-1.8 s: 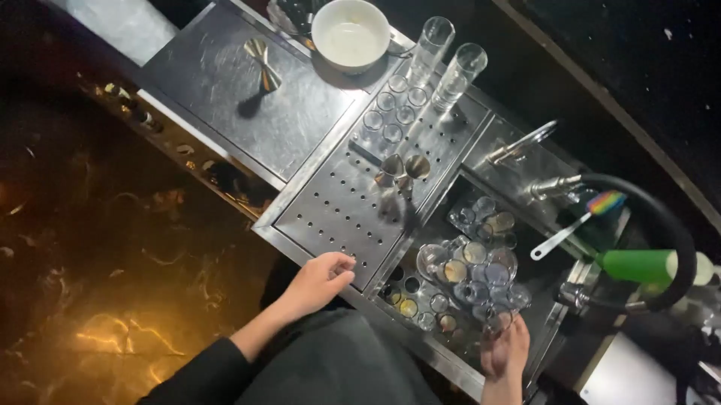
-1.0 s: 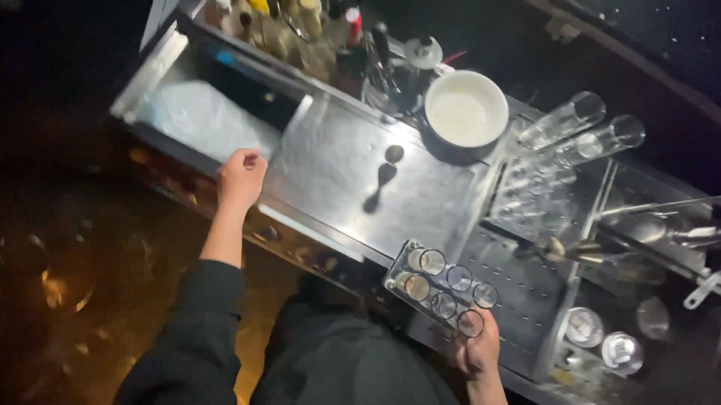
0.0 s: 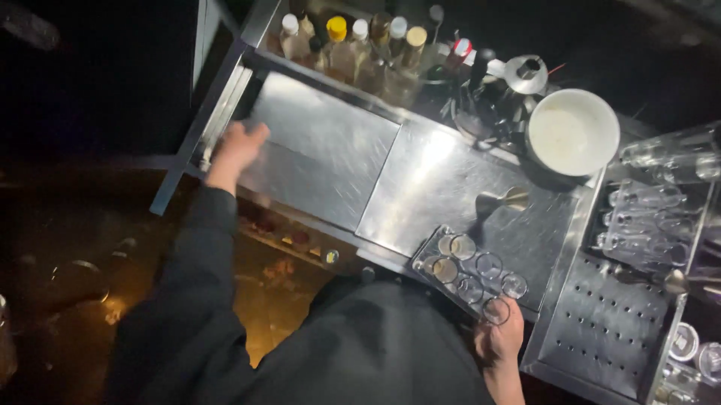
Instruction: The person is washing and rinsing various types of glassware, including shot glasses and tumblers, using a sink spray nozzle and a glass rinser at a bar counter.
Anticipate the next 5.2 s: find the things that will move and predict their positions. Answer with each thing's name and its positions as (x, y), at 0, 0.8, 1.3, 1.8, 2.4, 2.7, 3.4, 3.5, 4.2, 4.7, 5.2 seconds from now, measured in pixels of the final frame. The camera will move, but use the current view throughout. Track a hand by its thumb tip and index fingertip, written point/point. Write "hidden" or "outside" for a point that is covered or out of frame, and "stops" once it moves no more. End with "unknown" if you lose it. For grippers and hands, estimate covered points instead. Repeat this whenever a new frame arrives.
shot glass tray with beige residue: (467, 273) (462, 265) (452, 267) (395, 218) (273, 103) (261, 94) stops
sliding steel ice bin lid: (315, 155) (303, 148) stops
tray of six clear shot glasses: (642, 219) (642, 219) (642, 219) (642, 219) (642, 219) (642, 219) (642, 219) (642, 219) (624, 206) (632, 243) (487, 303)
shot glass tray with yellow residue: (693, 391) (693, 391) (693, 391) (693, 391) (693, 391) (693, 391) (693, 391) (693, 391) (643, 372) (711, 389) (590, 336)
left hand: (264, 126)/(240, 127) (301, 159)/(282, 131) (295, 162)/(279, 137) (361, 218)/(368, 204) (265, 147)/(257, 150) (271, 150)/(268, 140) (535, 302)/(536, 291) (567, 296)/(558, 284) (579, 233)/(564, 232) (573, 258)/(567, 264) (442, 315)/(440, 303)
right hand: (491, 300)/(494, 300) (488, 286)/(487, 285) (462, 312)/(477, 289) (425, 225)/(422, 216) (464, 257)/(460, 246) (508, 276)/(508, 267) (667, 368)/(673, 360) outside (671, 380)/(675, 382) outside (623, 345)/(628, 342)

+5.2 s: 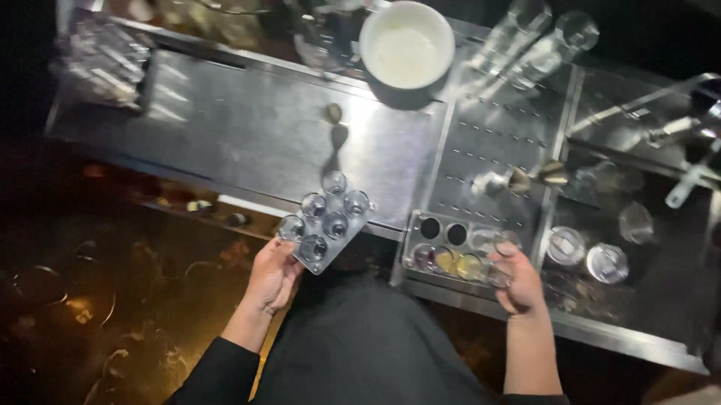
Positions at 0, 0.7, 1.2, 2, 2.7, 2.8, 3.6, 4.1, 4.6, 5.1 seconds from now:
tray of six clear shot glasses: (324, 222) (188, 84) (169, 83) stops
shot glass tray with yellow residue: (460, 250) (271, 115) (212, 101) stops
dark tray of clear shot glasses: (613, 183) (613, 183) (613, 183) (613, 183) (584, 183) (581, 184) (576, 185) (579, 188) (595, 189) (648, 234)
pair of loose shot glasses: (622, 180) (622, 180) (622, 180) (622, 180) (622, 180) (622, 180) (603, 173) (598, 178) (627, 185) (689, 232)
left hand: (297, 244)/(297, 234) (172, 117)/(167, 119) (176, 144)/(172, 137) (466, 258)/(472, 251) (467, 258)/(474, 256) (468, 257)/(475, 255) (465, 259)/(470, 257) (475, 262)/(480, 259) (479, 267)/(484, 264) (490, 275)/(497, 273)
right hand: (495, 255)/(498, 251) (289, 137)/(291, 142) (213, 167)/(218, 157) (576, 242)/(577, 232) (567, 196)/(559, 193) (561, 196)/(554, 191) (558, 203)/(550, 199) (557, 199)/(552, 194) (574, 206)/(571, 193) (603, 235)/(589, 217)

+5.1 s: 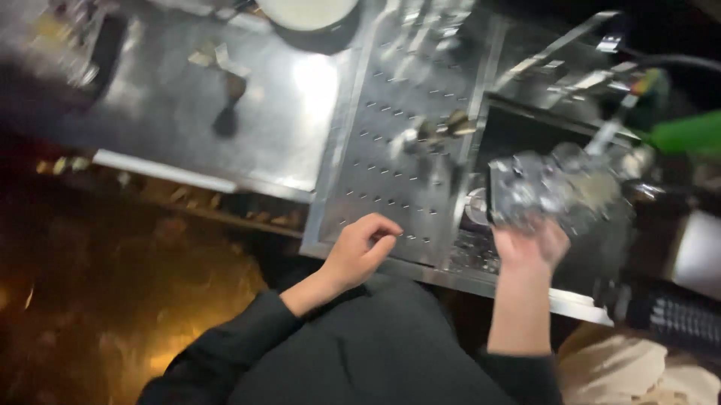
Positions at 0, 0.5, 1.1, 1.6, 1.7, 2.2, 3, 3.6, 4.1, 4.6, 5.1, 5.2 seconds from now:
dark tray of clear shot glasses: (552, 191) (327, 195) (160, 77) (164, 68) (164, 65) (144, 57) stops
pair of loose shot glasses: (586, 186) (328, 184) (129, 56) (57, 17) outside outside hidden hidden hidden hidden hidden hidden
left hand: (390, 236)/(398, 233) (246, 218)/(249, 206) (153, 132)/(138, 114) (167, 129)/(158, 116) (174, 123)/(173, 118) (169, 113)/(187, 118) (172, 132)/(179, 126) (285, 195)/(292, 189) (331, 229)/(335, 218) (346, 228)/(348, 218) (371, 230)/(373, 221) (372, 229)/(374, 220)
right hand: (516, 195)/(504, 178) (349, 195)/(345, 195) (191, 121)/(215, 100) (147, 79)/(123, 38) (108, 55)/(91, 18) outside (80, 61)/outside (376, 205)/(389, 184) (489, 208)/(509, 190) (481, 211)/(500, 185) (542, 252)/(542, 257) (542, 253)/(542, 259)

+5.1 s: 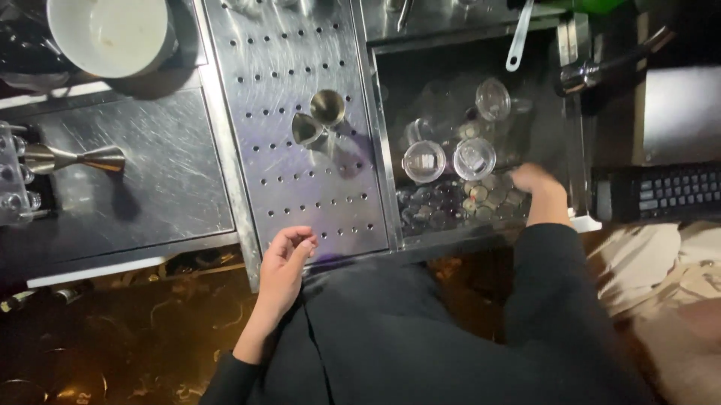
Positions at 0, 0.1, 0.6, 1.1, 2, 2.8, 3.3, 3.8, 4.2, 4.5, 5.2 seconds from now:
shot glass tray with red garnish: (493, 197) (493, 194) (496, 194) (495, 191) (516, 161) (473, 178) (311, 235) (89, 212) (69, 140) (71, 161) (71, 161)
left hand: (308, 242)/(309, 231) (308, 242)/(308, 230) (309, 241)/(310, 228) (311, 240)/(313, 229) (315, 238)/(318, 228) (314, 240)/(315, 228) (280, 259)/(280, 246) (169, 291)/(171, 280) (129, 283)/(134, 270) (116, 281)/(123, 270) (298, 263)/(302, 249)
right hand: (514, 174)/(519, 176) (513, 177)/(518, 180) (514, 168)/(523, 176) (506, 158)/(522, 164) (558, 131)/(530, 144) (527, 151)/(495, 157) (346, 184)/(334, 189) (152, 189)/(151, 193) (129, 145)/(143, 158) (122, 185)/(148, 172) (396, 211)/(392, 203)

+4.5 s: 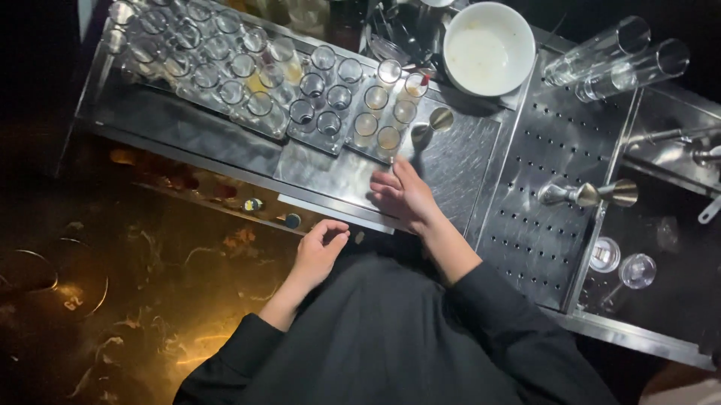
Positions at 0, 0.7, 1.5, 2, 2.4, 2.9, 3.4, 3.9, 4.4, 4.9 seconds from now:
shot glass tray with purple residue: hidden hidden (541, 288) (558, 291) (586, 294) (622, 306) (652, 299) (557, 247) (524, 169) (501, 157)
steel jigger: (431, 127) (431, 127) (431, 127) (431, 127) (431, 127) (431, 127) (431, 127) (431, 127) (424, 146) (400, 224)
left hand: (345, 235)/(348, 228) (496, 293)/(498, 283) (566, 308)/(566, 300) (558, 306)/(556, 296) (564, 308)/(563, 299) (574, 308)/(570, 302) (567, 302)/(561, 295) (470, 231)/(459, 217) (431, 144)/(420, 150) (402, 217)/(398, 211)
right hand: (394, 164)/(395, 160) (587, 289)/(580, 280) (558, 284)/(550, 280) (567, 293)/(572, 290) (594, 304)/(594, 296) (626, 310)/(633, 301) (668, 308)/(661, 292) (553, 258)/(561, 252) (511, 199)/(518, 209) (482, 189)/(487, 199)

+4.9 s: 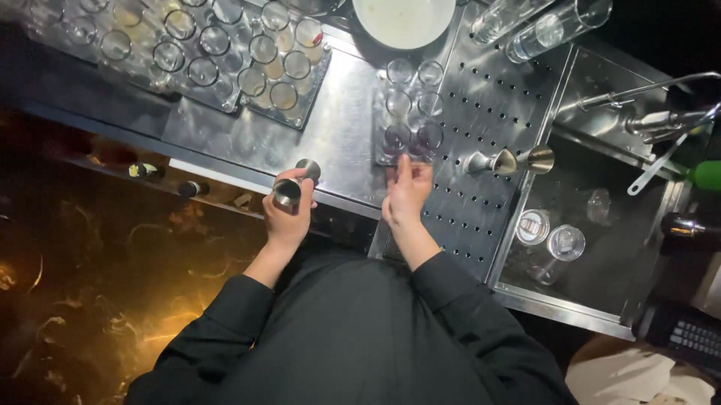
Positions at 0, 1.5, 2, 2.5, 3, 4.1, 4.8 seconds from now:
shot glass tray with purple residue: (409, 113) (373, 113) stops
steel jigger: (295, 187) (497, 101) (510, 104) stops
steel jigger: (490, 162) (518, 112) (531, 115) stops
small clear glass: (543, 273) (543, 273) (543, 273) (543, 273) (551, 269) (515, 264) (508, 264)
left hand: (309, 181)/(307, 174) (477, 127)/(466, 99) (490, 225)/(494, 198) (502, 249)/(515, 227) (503, 251)/(509, 235) (506, 252)/(511, 238) (495, 260)/(498, 246)
right hand: (403, 152)/(409, 164) (478, 162)/(479, 136) (574, 262)/(587, 243) (569, 253)/(572, 242) (547, 269)/(545, 270) (506, 264)/(504, 260) (494, 261)/(492, 258)

